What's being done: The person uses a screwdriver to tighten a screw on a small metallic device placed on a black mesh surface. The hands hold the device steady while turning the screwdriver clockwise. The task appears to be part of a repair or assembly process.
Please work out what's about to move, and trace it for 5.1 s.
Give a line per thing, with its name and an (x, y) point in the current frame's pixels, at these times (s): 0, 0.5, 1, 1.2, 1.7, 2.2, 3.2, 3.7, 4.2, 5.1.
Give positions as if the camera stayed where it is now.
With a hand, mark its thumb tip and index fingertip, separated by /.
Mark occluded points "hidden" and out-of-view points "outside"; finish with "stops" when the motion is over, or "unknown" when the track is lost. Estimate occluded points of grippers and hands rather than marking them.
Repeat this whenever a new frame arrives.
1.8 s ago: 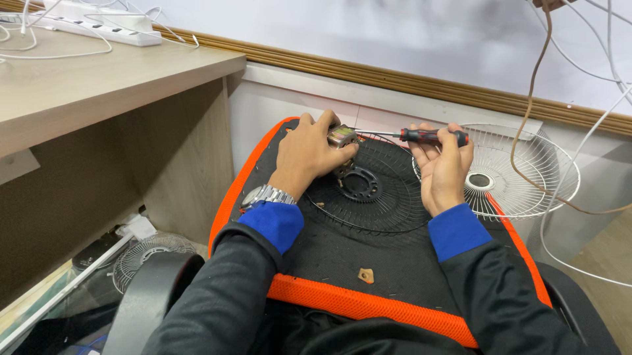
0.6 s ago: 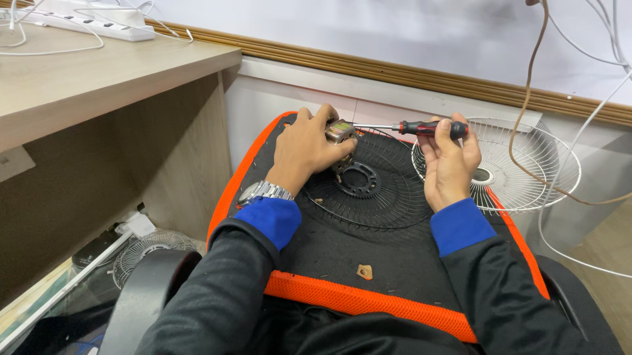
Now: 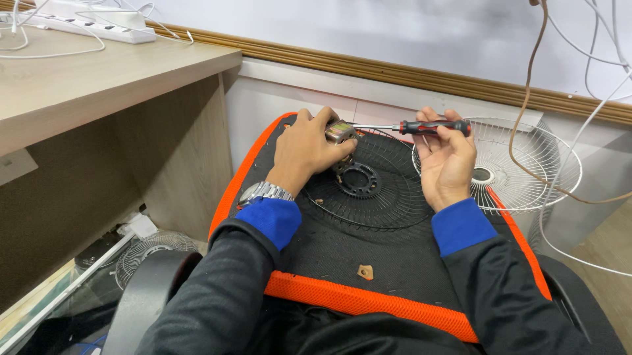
right hand: (441, 127)/(449, 114) (447, 121)/(457, 108) (455, 116)/(453, 110) (449, 121)/(462, 107) (443, 121)/(458, 105) (447, 123)/(455, 111) (442, 127)/(454, 114) (452, 123)/(454, 112) (453, 120)/(458, 105) (452, 123)/(453, 113)

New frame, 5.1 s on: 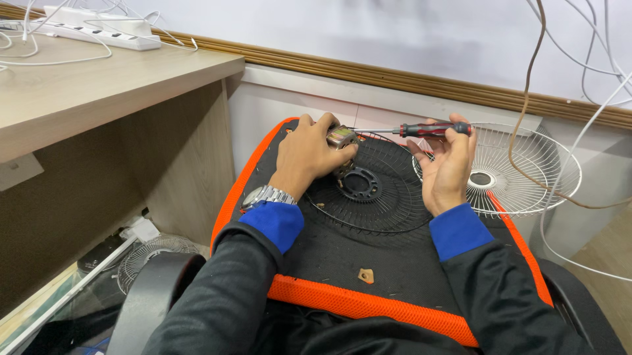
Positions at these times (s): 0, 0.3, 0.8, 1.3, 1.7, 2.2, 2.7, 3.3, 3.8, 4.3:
red and black screwdriver: (416, 130) (415, 129) (415, 131) (416, 132) (416, 131) (416, 128) (416, 133) (413, 115) (413, 124) (421, 125)
right hand: (452, 129)/(453, 119) (452, 123)/(456, 112) (444, 130)/(454, 116) (450, 129)/(457, 115) (444, 128)/(458, 114) (441, 126)/(465, 104) (449, 130)/(455, 113) (480, 92)/(448, 96) (478, 112)/(444, 113) (493, 108)/(465, 119)

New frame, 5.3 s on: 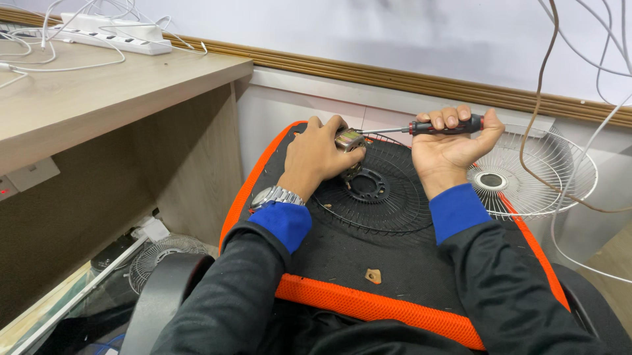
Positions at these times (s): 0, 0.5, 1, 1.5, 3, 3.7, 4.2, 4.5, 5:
red and black screwdriver: (424, 127) (423, 123) (423, 125) (428, 128) (427, 130) (424, 117) (426, 135) (424, 143) (424, 143)
right hand: (495, 109)/(465, 122) (493, 110)/(463, 107) (487, 113)/(461, 109) (497, 117)/(473, 113) (495, 120)/(471, 118) (503, 101)/(469, 98) (453, 124)/(470, 120) (455, 128)/(463, 130) (452, 134)/(467, 129)

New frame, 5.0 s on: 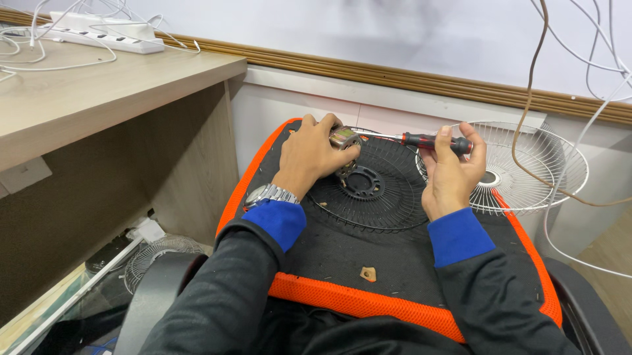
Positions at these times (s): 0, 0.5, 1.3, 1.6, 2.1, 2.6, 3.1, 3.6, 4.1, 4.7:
right hand: (445, 132)/(460, 127) (444, 132)/(460, 125) (454, 139)/(454, 139) (451, 134)/(454, 130) (451, 138)/(454, 132) (451, 137)/(456, 133) (452, 138)/(455, 136) (452, 134)/(454, 133) (450, 134)/(451, 134) (451, 136)/(454, 130)

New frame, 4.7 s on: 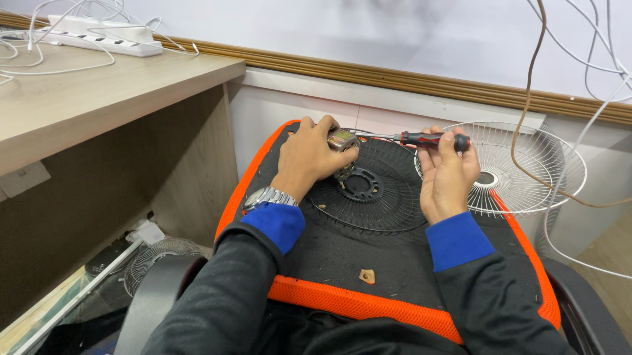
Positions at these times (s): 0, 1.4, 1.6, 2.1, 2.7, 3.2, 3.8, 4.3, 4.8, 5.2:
right hand: (450, 136)/(454, 129) (448, 138)/(455, 129) (450, 142)/(455, 132) (450, 139)/(454, 135) (445, 136)/(450, 133) (449, 135)/(449, 132) (449, 140)/(449, 133) (449, 140)/(444, 140) (453, 138)/(448, 140) (450, 140)/(449, 135)

